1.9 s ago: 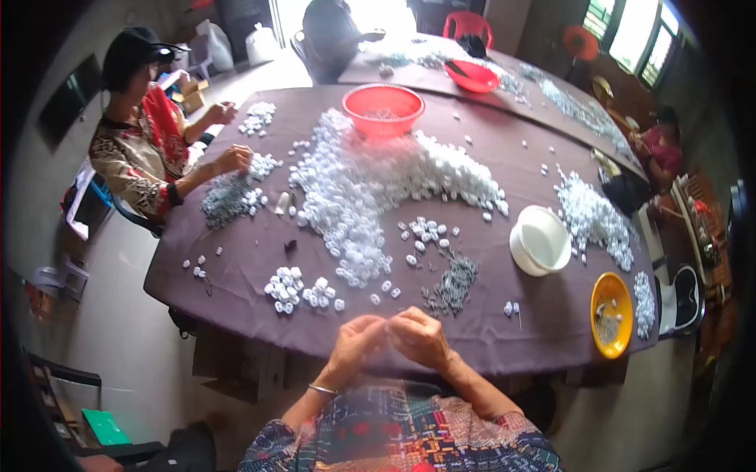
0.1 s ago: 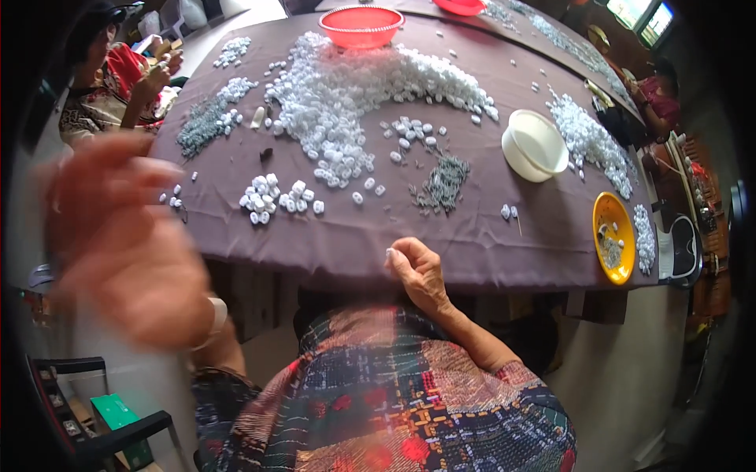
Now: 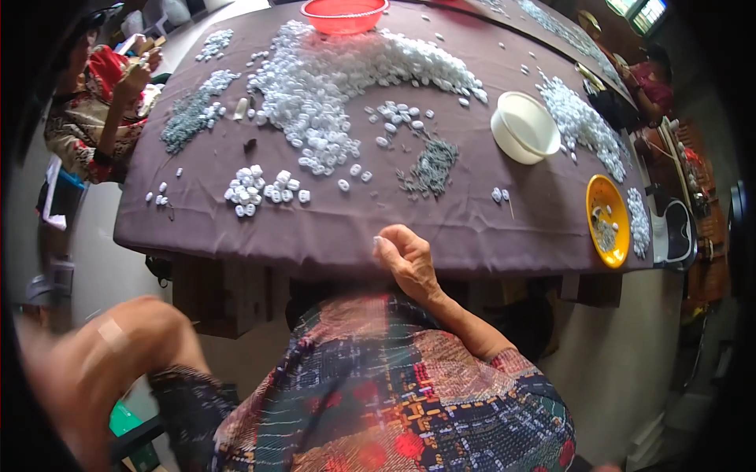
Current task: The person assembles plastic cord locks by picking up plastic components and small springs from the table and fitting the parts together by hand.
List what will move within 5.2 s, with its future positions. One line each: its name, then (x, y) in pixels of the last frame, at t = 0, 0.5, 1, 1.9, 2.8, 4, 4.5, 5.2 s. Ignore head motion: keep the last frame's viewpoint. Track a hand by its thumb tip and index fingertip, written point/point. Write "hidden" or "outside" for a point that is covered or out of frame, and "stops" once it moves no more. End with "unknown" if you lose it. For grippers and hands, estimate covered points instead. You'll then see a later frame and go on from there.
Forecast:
small white cord lock plunger: (377, 240) (371, 243) (405, 210) (409, 217) (402, 218) (386, 227) (382, 231) (379, 228)
right hand: (375, 241)/(373, 243) (375, 242)/(372, 244) (409, 210)/(406, 212) (409, 218)/(409, 217) (404, 219)/(406, 218) (391, 228)/(389, 222) (386, 233)/(385, 232) (382, 226)/(381, 231)

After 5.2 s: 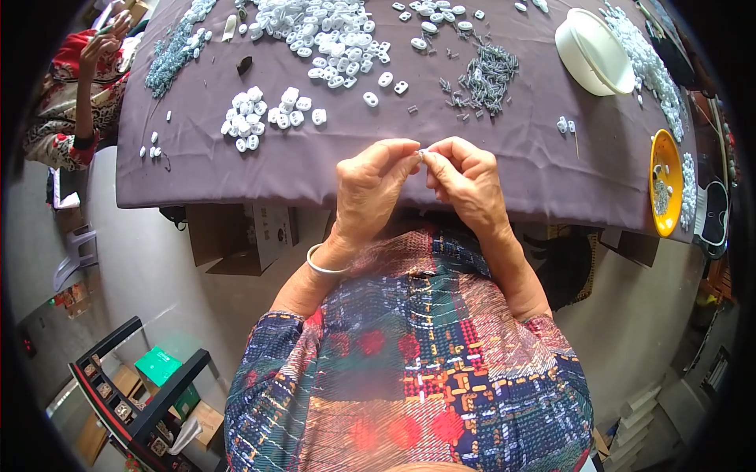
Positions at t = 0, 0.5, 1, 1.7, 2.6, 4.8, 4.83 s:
left hand: (415, 161)/(413, 146) (406, 147)/(410, 146) (411, 154)/(412, 157) (412, 153)/(411, 156) (413, 153)/(411, 150) (375, 130)/(372, 123) (371, 128)/(367, 121)

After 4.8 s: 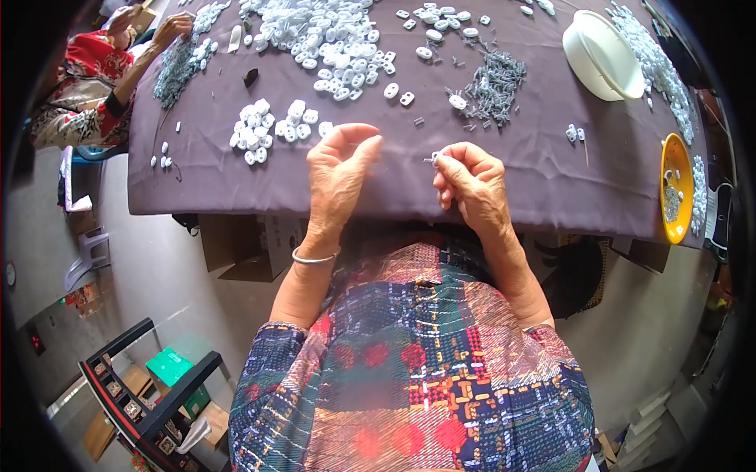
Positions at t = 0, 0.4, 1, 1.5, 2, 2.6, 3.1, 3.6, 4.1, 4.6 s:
small white cord lock plunger: (436, 157) (448, 158) (451, 153) (451, 151) (449, 155) (434, 163) (429, 167) (430, 170) (428, 173) (424, 178)
white oval cord lock housing: (457, 101) (454, 104) (400, 127) (395, 148) (407, 151) (406, 165) (410, 171) (412, 174) (414, 177) (415, 183)
small metal spring: (428, 159) (441, 160) (443, 156) (443, 154) (442, 157) (426, 167) (422, 171) (422, 174) (422, 176) hidden
left hand: (377, 141)/(373, 133) (446, 106)/(448, 94) (393, 124)/(395, 120) (399, 160)/(384, 139) (404, 152)/(399, 136) (397, 167)/(401, 153) (402, 174)/(405, 159) unknown
right hand: (439, 158)/(438, 161) (456, 156)/(450, 159) (457, 154)/(451, 155) (458, 151)/(451, 152) (456, 154)/(450, 155) (437, 163)/(435, 167) (432, 166)/(432, 171) (432, 170)/(432, 174) (431, 173)/(431, 177) (430, 179)/(430, 183)

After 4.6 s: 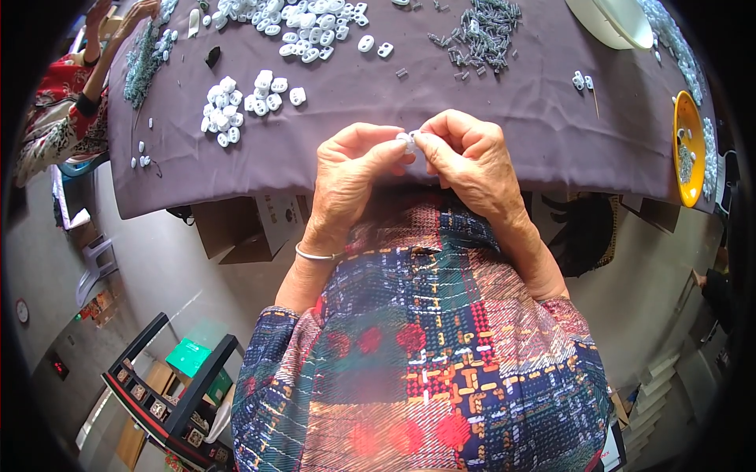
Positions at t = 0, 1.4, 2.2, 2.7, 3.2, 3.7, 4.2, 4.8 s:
small white cord lock plunger: (413, 136) (415, 132) (411, 135) (407, 131) (406, 122) (407, 129) stops
white oval cord lock housing: (404, 142) (406, 136) (404, 137) (403, 134) (404, 125) (406, 130) stops
left hand: (398, 144)/(399, 132) (399, 138)/(400, 126) (402, 140)/(401, 128) (399, 132)/(399, 126) (391, 124)/(390, 118) (394, 130)/(397, 124) stops
right hand: (420, 136)/(421, 141) (418, 132)/(417, 135) (417, 137)/(418, 141) (411, 130)/(408, 128) (411, 138)/(408, 118) (412, 136)/(413, 123) (411, 140)/(413, 132) (406, 137)/(408, 124)

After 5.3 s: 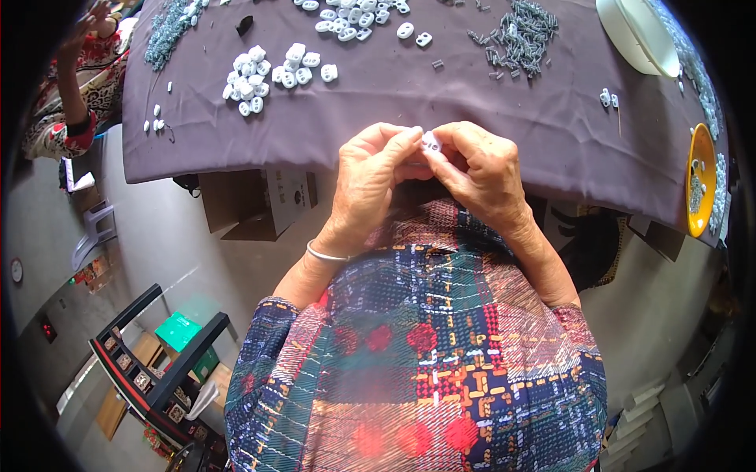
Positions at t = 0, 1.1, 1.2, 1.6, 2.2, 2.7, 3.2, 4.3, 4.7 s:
small white cord lock plunger: (432, 143) (420, 142) (399, 119) hidden hidden hidden hidden hidden hidden
white oval cord lock housing: (430, 143) (418, 142) (396, 119) hidden hidden hidden hidden hidden hidden
white oval cord lock housing: (405, 31) (405, 31) (405, 31) (405, 31) (405, 28) (405, 45) (405, 66) stops
small white cord lock plunger: (424, 39) (424, 39) (424, 39) (424, 39) (424, 39) (424, 39) (424, 39) (424, 39) (456, 62)
left hand: (411, 132)/(416, 134) (408, 136)/(411, 143) (388, 118)/(388, 125) (321, 62)/(307, 62) (405, 42)/(391, 30) (413, 72)/(409, 63) (412, 87)/(405, 63) (416, 68)/(405, 59) (449, 69)/(440, 57)
right hand: (431, 151)/(437, 136) (428, 151)/(429, 131) (443, 129)/(443, 112) (455, 62)/(452, 53) (473, 72)/(469, 61) (475, 56)/(473, 50) (485, 75)/(483, 67) (478, 94)/(475, 81) (481, 92)/(480, 83)

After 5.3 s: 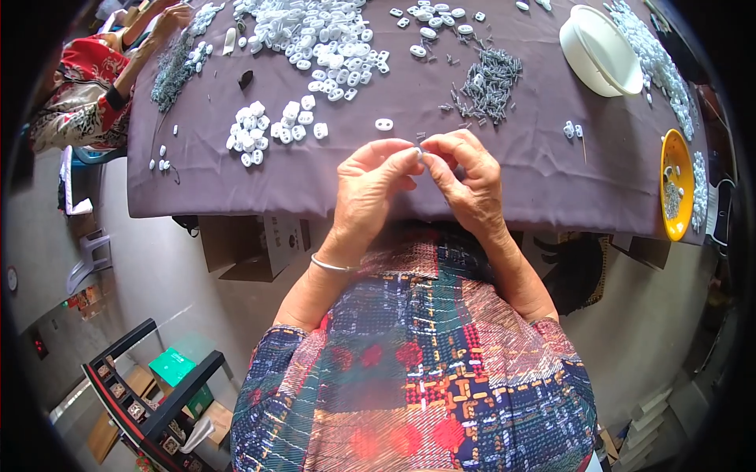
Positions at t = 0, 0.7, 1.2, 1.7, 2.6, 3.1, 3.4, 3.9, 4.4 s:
small white cord lock plunger: (419, 152) (427, 157) (473, 141) (468, 145) (427, 170) (431, 164) (428, 164) stops
small metal spring: (423, 149) (423, 162) (444, 148) (437, 149) (419, 169) (421, 165) stops
left hand: (405, 153)/(407, 145) (418, 168)/(415, 155) (439, 154)/(433, 146) (432, 153)/(426, 146) (418, 175)/(413, 159) (412, 160)/(415, 152) (417, 168)/(420, 166) stops
right hand: (429, 158)/(428, 146) (439, 157)/(435, 150) (476, 143)/(472, 138) (470, 147)/(465, 146) (432, 171)/(432, 171) (436, 163)/(432, 168) unknown

